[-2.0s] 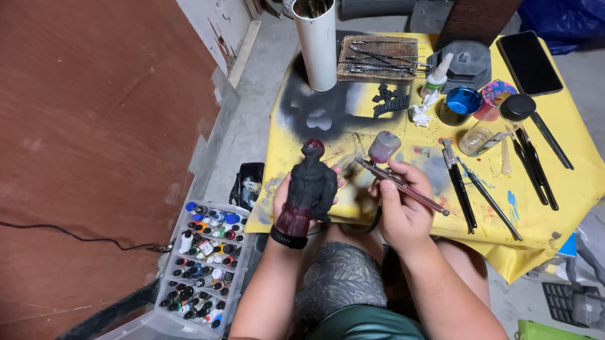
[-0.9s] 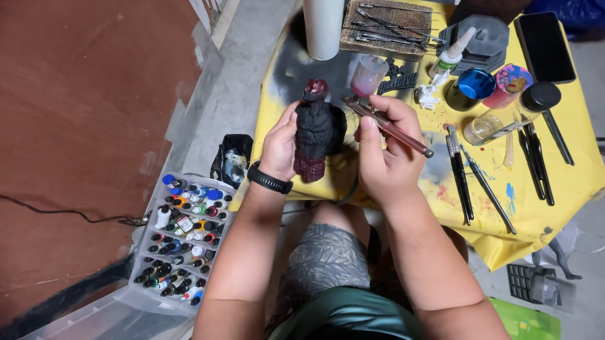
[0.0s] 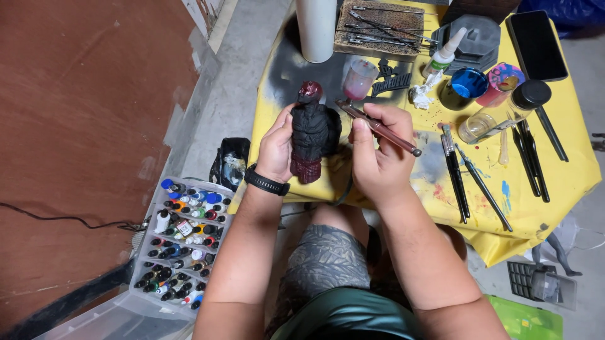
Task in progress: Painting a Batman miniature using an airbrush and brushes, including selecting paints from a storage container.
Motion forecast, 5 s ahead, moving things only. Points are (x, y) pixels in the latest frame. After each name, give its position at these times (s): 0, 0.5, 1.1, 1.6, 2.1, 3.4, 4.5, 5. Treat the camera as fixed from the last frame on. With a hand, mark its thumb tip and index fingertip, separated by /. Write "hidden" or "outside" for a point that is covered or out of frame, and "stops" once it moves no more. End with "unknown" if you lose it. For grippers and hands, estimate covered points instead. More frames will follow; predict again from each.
red airbrush with paint cup: (373, 125) (368, 131) (373, 129) (370, 129) (396, 132) (400, 134) (394, 143) (393, 143)
left hand: (289, 115)/(302, 102) (289, 115)/(301, 102) (291, 116)/(302, 103) (291, 116)/(303, 104) (296, 119)/(306, 105) (295, 120)/(307, 108) stops
right hand: (366, 118)/(372, 106) (361, 126)/(367, 115) (365, 125)/(371, 113) (361, 123)/(368, 110) (388, 127)/(393, 108) (390, 131)/(398, 117) (384, 135)/(389, 117) (385, 137)/(391, 123)

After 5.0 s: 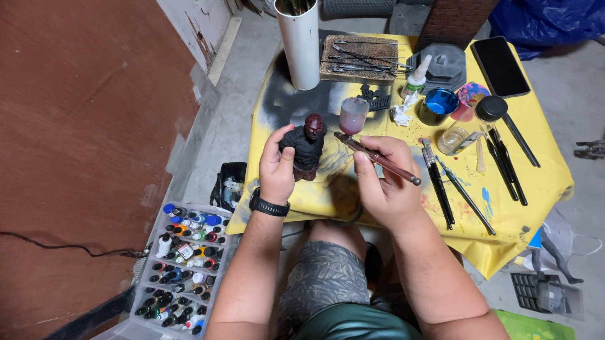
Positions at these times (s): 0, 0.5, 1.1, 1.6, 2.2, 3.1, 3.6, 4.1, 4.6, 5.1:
black and dark red figurine bust: (304, 146) (305, 147) (305, 148) (306, 148) (306, 148) (308, 148) (306, 147) (285, 133) stops
red airbrush with paint cup: (372, 155) (375, 155) (373, 155) (371, 155) (372, 156) (370, 156) (373, 148) (390, 149) (392, 151) (387, 148)
left hand: (287, 145)/(288, 126) (288, 146)/(289, 126) (291, 146)/(291, 127) (294, 148)/(292, 127) (296, 148)/(293, 128) (299, 149)/(293, 128) (295, 148)/(290, 127) (267, 138)/(259, 126) (272, 136)/(260, 124) (294, 137)/(263, 119)
right hand: (364, 150)/(368, 137) (363, 150)/(369, 139) (366, 149)/(372, 138) (363, 149)/(368, 137) (365, 151)/(371, 140) (363, 151)/(368, 141) (364, 144)/(371, 132) (380, 144)/(381, 134) (382, 148)/(376, 143) (382, 144)/(377, 139)

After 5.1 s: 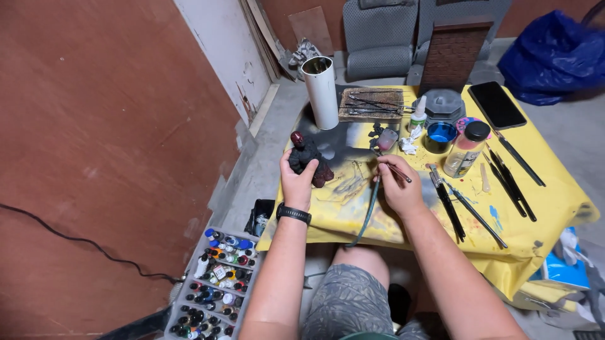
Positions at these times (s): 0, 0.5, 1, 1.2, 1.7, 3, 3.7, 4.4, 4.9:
black and dark red figurine bust: (308, 159) (314, 160) (331, 176) (331, 177) (331, 179) (326, 163) (313, 160) (277, 193) (299, 184)
red airbrush with paint cup: (389, 165) (400, 181) stops
left hand: (315, 162)/(291, 149) (320, 166)/(301, 146) (325, 181)/(323, 157) (323, 181)/(324, 157) (324, 183)/(323, 160) (336, 174)/(314, 148) (315, 165)/(298, 143) (263, 192)/(289, 168) (285, 186)/(305, 159)
right hand: (385, 162)/(380, 158) (393, 184)/(388, 178) (388, 185)/(384, 177) (386, 186)/(384, 179) (385, 187)/(384, 179) (383, 188)/(383, 180) (383, 188)/(383, 178) stops

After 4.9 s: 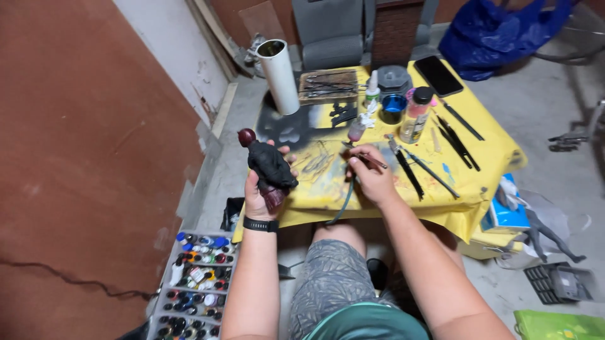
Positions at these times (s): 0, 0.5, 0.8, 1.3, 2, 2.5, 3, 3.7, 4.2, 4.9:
black and dark red figurine bust: (268, 167) (342, 55) (391, 18) (399, 36) (401, 43) (398, 42) (398, 42) (333, 58) (289, 131) (286, 130)
red airbrush with paint cup: (363, 155) (363, 156) (362, 158) (363, 165) (387, 166) (391, 167) (391, 165) (394, 168) stops
left hand: (253, 170)/(271, 142) (358, 70)/(314, 35) (407, 35)/(368, 2) (410, 49)/(380, 20) (411, 57)/(383, 33) (410, 55)/(379, 36) (410, 54)/(378, 36) (347, 68)/(304, 40) (304, 139)/(266, 121) (304, 141)/(269, 122)
right hand: (353, 159)/(353, 150) (353, 159)/(352, 151) (351, 160)/(350, 151) (351, 162)/(348, 159) (378, 164)/(374, 160) (381, 165)/(378, 160) (382, 164)/(379, 159) (383, 165)/(380, 160) (380, 167)/(381, 159) (379, 171)/(379, 162)

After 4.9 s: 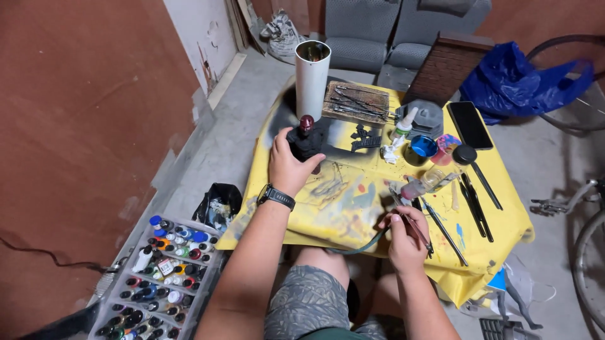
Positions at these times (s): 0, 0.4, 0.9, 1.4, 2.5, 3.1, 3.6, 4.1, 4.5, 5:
red airbrush with paint cup: (409, 219) (408, 217) (406, 219) (390, 228) (387, 221) stops
left hand: (322, 159)/(290, 128) (321, 158)/(291, 132) (324, 157)/(296, 134) (319, 153)/(286, 129) (317, 153)/(287, 128) (304, 146)/(296, 127) (300, 149)/(302, 128) (299, 151)/(306, 130) (299, 150)/(310, 130) (311, 150)/(272, 125)
right hand: (395, 215)/(398, 207) (394, 215)/(396, 208) (394, 217)/(395, 210) (381, 225)/(374, 221) (374, 222)/(371, 217) stops

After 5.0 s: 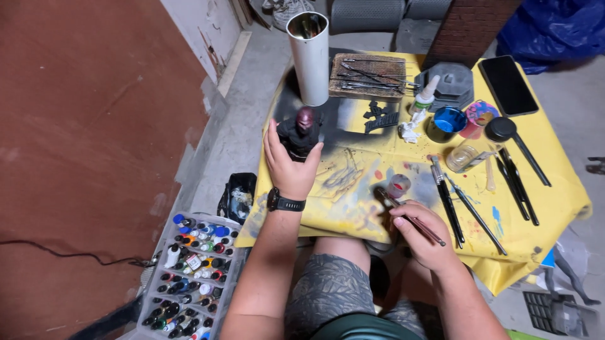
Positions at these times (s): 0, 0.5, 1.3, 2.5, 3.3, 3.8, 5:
black and dark red figurine bust: (301, 133) (296, 136) (299, 142) (328, 162) (329, 162) (328, 161) (305, 126)
red airbrush with paint cup: (410, 215) (409, 217) (410, 217) (390, 166) (388, 168) (396, 167) (394, 217)
left hand: (318, 143)/(270, 122) (293, 146)/(276, 120) (284, 151)/(293, 122) (319, 160)/(335, 142) (320, 162)/(337, 144) (319, 163)/(336, 144) (323, 143)/(283, 112)
right hand: (394, 219)/(391, 213) (394, 220)/(391, 214) (395, 219)/(390, 214) (380, 161)/(385, 152) (381, 163)/(386, 154) (388, 162)/(393, 153) (386, 212)/(375, 209)

